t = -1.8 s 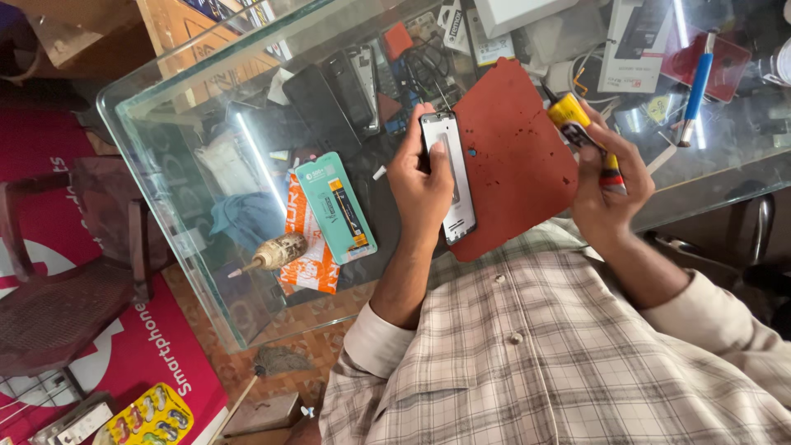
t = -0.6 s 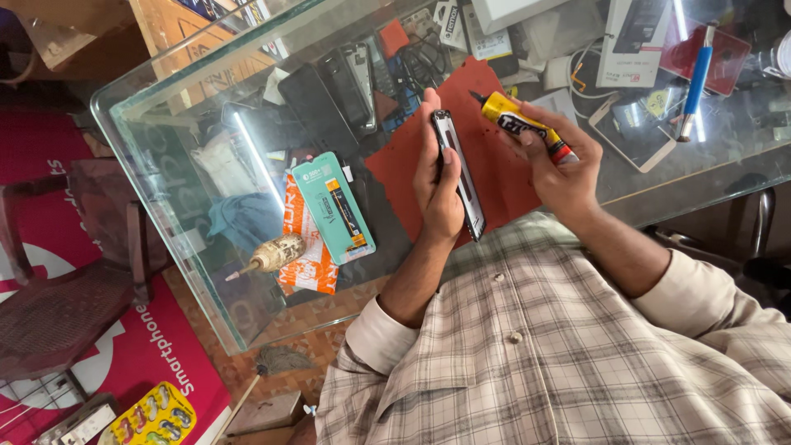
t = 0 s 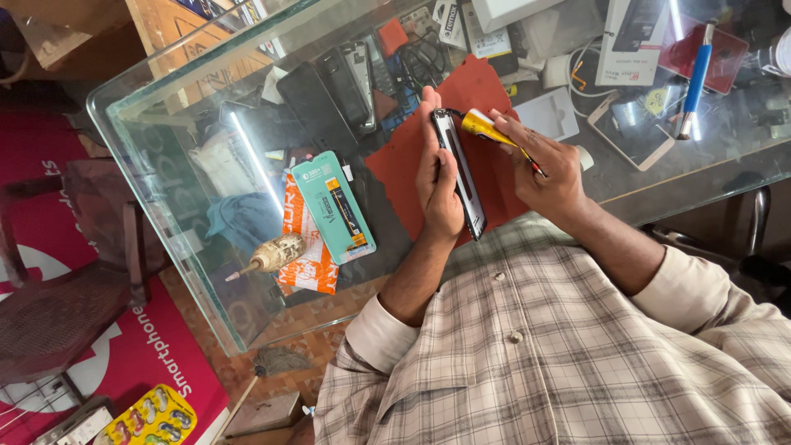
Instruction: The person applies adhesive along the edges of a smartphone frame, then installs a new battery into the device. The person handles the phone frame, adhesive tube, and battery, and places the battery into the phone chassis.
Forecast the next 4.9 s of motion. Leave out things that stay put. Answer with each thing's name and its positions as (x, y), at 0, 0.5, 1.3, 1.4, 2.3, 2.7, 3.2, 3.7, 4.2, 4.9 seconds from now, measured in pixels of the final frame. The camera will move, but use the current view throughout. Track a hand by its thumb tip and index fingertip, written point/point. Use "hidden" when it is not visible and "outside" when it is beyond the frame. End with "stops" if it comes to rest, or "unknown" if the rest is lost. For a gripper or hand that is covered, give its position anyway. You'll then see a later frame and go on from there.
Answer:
yellow adhesive tube: (497, 135) (496, 134) (496, 137) (496, 136) (500, 142) (502, 145) (505, 150) (507, 152) (508, 155) (512, 164)
right hand: (518, 145)/(501, 115) (517, 146)/(501, 117) (520, 151)/(501, 120) (519, 151)/(502, 121) (524, 155)/(505, 125) (524, 157)/(505, 128) (527, 161)/(507, 133) (532, 166)/(509, 134) (533, 169)/(512, 139) (537, 177)/(514, 147)

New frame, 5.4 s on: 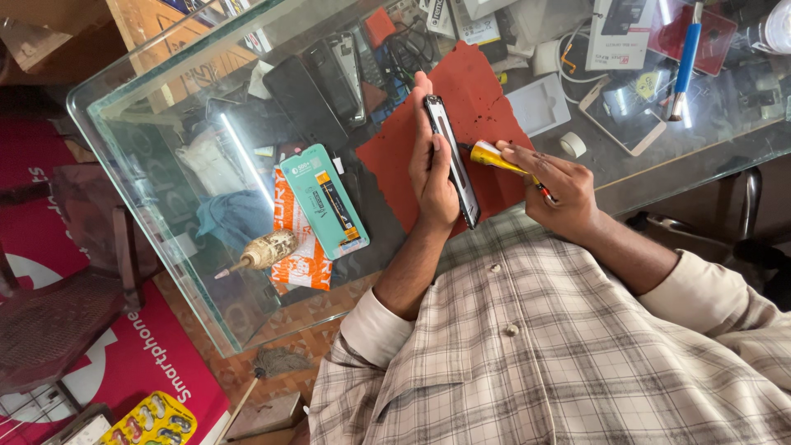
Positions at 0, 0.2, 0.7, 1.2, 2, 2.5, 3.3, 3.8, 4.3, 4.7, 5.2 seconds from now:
yellow adhesive tube: (507, 162) (508, 166) (511, 173) (516, 180) (520, 187) (522, 192) (527, 200) (531, 205) (535, 210) (549, 213) (571, 163)
right hand: (535, 179)/(508, 145) (538, 183)/(509, 150) (544, 190)/(515, 157) (547, 195)/(518, 163) (543, 193)/(523, 171) (544, 200)/(523, 177) (554, 205)/(524, 186) (556, 208)/(527, 193) (561, 215)/(530, 197) (563, 209)/(542, 203) (583, 163)/(560, 144)

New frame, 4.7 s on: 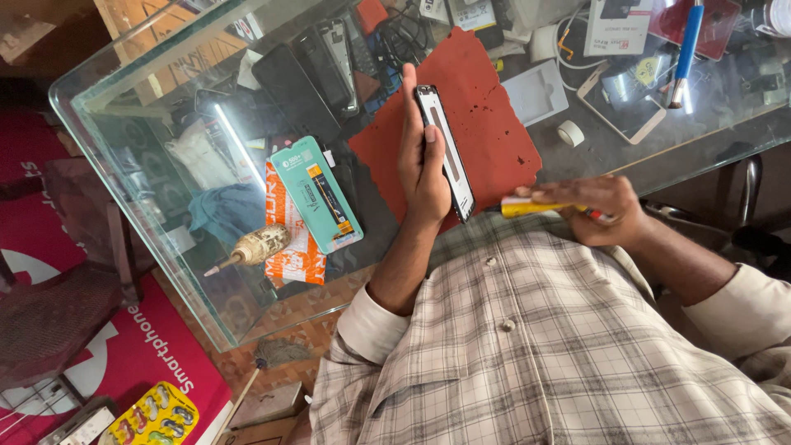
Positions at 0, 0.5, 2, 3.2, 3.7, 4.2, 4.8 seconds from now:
smartphone frame: (445, 152) (433, 157) (418, 170) stops
yellow adhesive tube: (544, 206) (566, 156) (491, 152) (493, 155) (495, 161) (498, 164) (500, 170)
left hand: (433, 127)/(406, 79) (422, 139)/(410, 118) (425, 180)/(393, 182) stops
right hand: (558, 202)/(537, 197) (578, 155)/(555, 137) (513, 164)/(492, 133) (515, 167)/(492, 139) (519, 174)/(495, 143) (522, 179)/(497, 149) (526, 184)/(500, 155)

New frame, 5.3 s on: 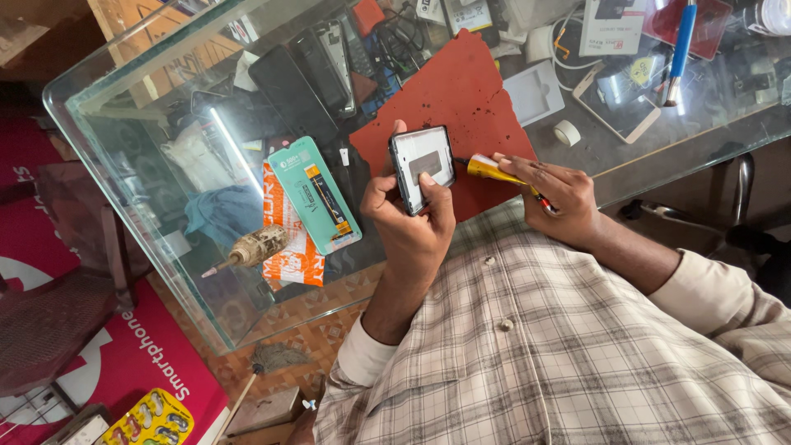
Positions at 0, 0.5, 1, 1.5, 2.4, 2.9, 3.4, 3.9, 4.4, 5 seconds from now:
smartphone frame: (423, 167) (423, 168) (424, 167) (422, 167) (392, 162) (386, 162) (402, 181) (418, 183) stops
yellow adhesive tube: (504, 174) (506, 180) (509, 185) (511, 189) (517, 186) (520, 171) (509, 157) (488, 147) (481, 145) (478, 145)
left hand: (430, 175)/(400, 177) (430, 176)/(401, 178) (429, 176)/(402, 176) (430, 177)/(401, 177) (376, 173)/(342, 166) (363, 171)/(330, 163) (385, 163)/(364, 138) (410, 172)/(386, 137) stops
right hand: (528, 187)/(504, 158) (531, 190)/(506, 163) (534, 193)/(509, 170) (535, 193)/(511, 173) (534, 191)/(516, 168) (524, 173)/(518, 155) (516, 161)/(506, 142) (495, 147)/(488, 130) (500, 146)/(482, 128) (498, 146)/(479, 128)

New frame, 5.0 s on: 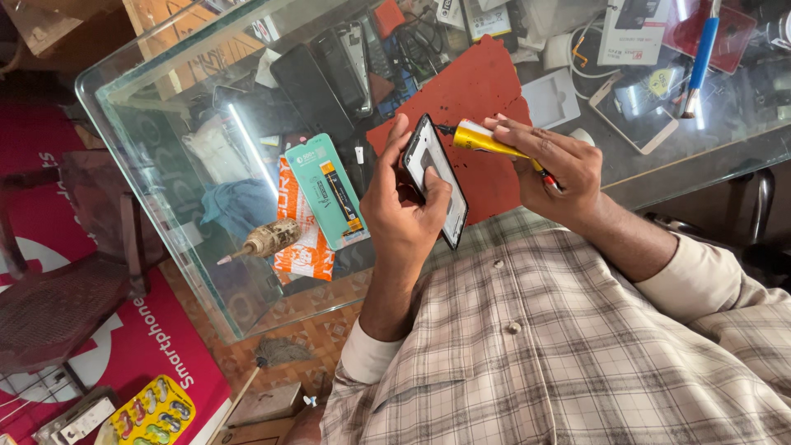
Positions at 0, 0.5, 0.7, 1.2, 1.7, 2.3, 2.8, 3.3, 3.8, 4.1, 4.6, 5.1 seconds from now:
smartphone frame: (435, 179) (435, 180) (435, 180) (400, 144) (433, 151) (435, 144) (439, 144) (438, 146) (438, 148) (442, 155) (441, 157) (453, 153)
yellow adhesive tube: (497, 145) (495, 145) (496, 146) (616, 85) (513, 159) (547, 104) (532, 102) (531, 99) (562, 66) (603, 98) (501, 147) (544, 117)
left hand: (431, 171)/(406, 132) (432, 169)/(408, 132) (432, 169)/(407, 132) (391, 169)/(355, 169) (424, 187)/(371, 161) (423, 184)/(385, 156) (427, 185)/(389, 155) (428, 186)/(391, 156) (428, 188)/(390, 158) (412, 189)/(394, 169) (375, 186)/(409, 163) (427, 183)/(434, 173)
right hand: (517, 146)/(499, 127) (519, 148)/(499, 129) (519, 149)/(500, 128) (619, 89)/(615, 67) (522, 161)/(496, 149) (559, 105)/(550, 83) (542, 104)/(532, 86) (540, 101)/(528, 81) (575, 69)/(569, 50) (601, 109)/(594, 85) (505, 145)/(486, 136) (545, 118)/(536, 103)

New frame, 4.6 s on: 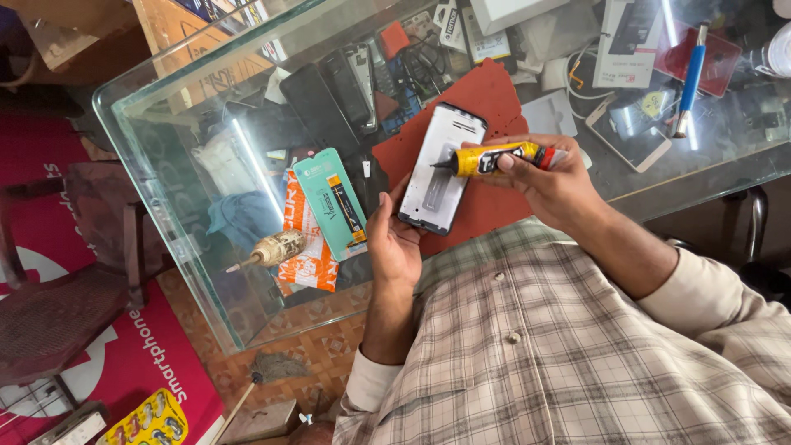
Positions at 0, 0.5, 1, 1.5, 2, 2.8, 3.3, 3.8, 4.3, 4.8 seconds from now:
smartphone frame: (442, 168) (454, 165) (465, 162) stops
yellow adhesive tube: (501, 159) (541, 132) (520, 129) (516, 126) (516, 129) (517, 135) (518, 140) (518, 146) (520, 152) (520, 158)
left hand: (378, 195)/(411, 174) (429, 193)/(435, 184) (452, 188)/(447, 161) (457, 186)/(454, 162) stops
right hand: (505, 157)/(486, 148) (543, 133)/(534, 119) (532, 134)/(525, 110) (530, 133)/(524, 110) (532, 140)/(524, 112) (534, 147)/(525, 120) (538, 151)/(525, 125) (540, 158)/(525, 130) (541, 163)/(526, 135) (543, 170)/(529, 142)

